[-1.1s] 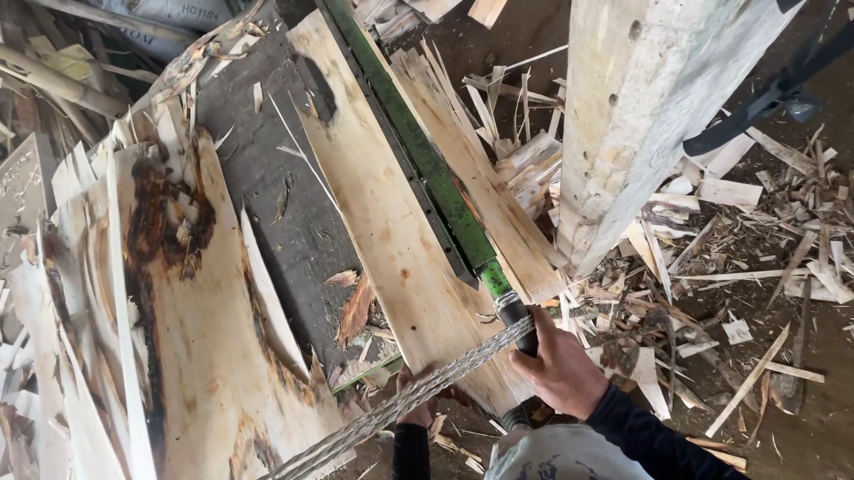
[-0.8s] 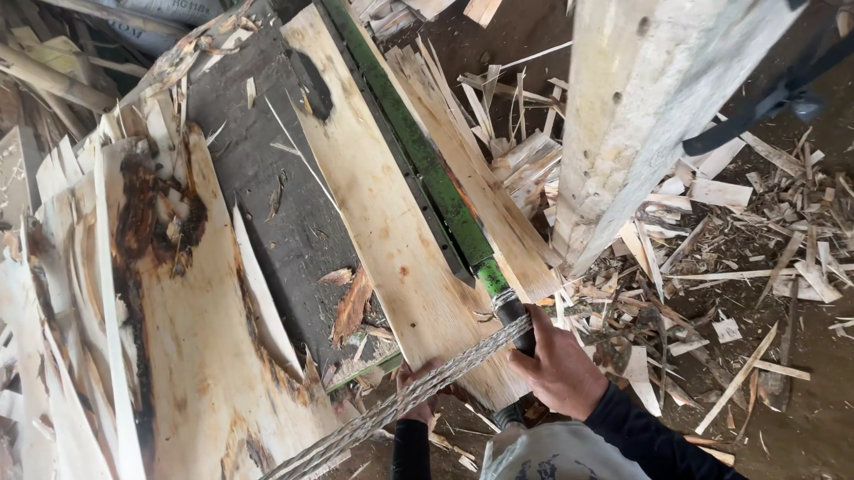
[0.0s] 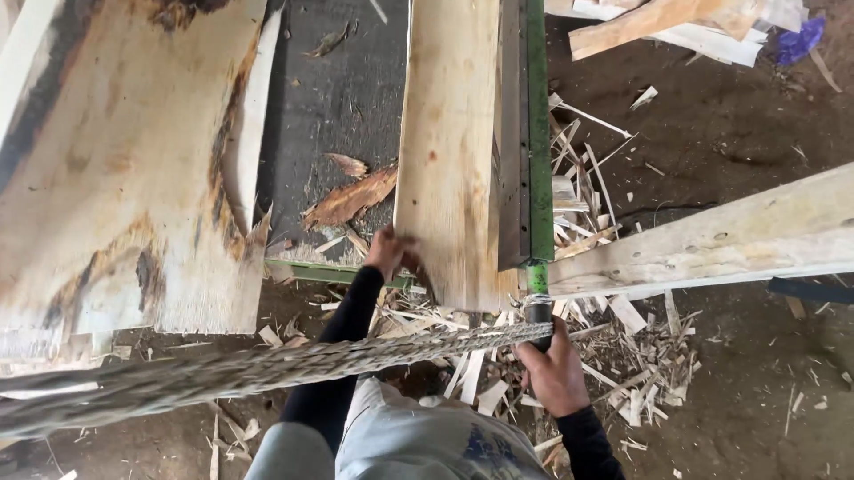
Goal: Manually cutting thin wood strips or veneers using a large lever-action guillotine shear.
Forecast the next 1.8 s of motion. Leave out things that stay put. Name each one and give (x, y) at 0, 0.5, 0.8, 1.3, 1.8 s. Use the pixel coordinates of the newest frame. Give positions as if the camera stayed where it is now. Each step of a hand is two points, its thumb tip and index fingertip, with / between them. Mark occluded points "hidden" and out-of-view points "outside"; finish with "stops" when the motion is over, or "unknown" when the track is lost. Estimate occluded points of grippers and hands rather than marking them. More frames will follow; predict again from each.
long pale wood veneer strip: (451, 113) (457, 126) (460, 116) (455, 151) (456, 192)
green guillotine shear lever with blade: (532, 127) (529, 143) (529, 132) (537, 137) (542, 148)
left hand: (414, 244)/(415, 233) (427, 224)/(426, 210) (423, 224)/(421, 201) (407, 301)/(416, 290) (398, 364)/(402, 348)
right hand: (517, 349)/(527, 335) (516, 336)/(533, 317) (504, 339)/(528, 323) (518, 349)/(534, 328) (513, 359)/(527, 339)

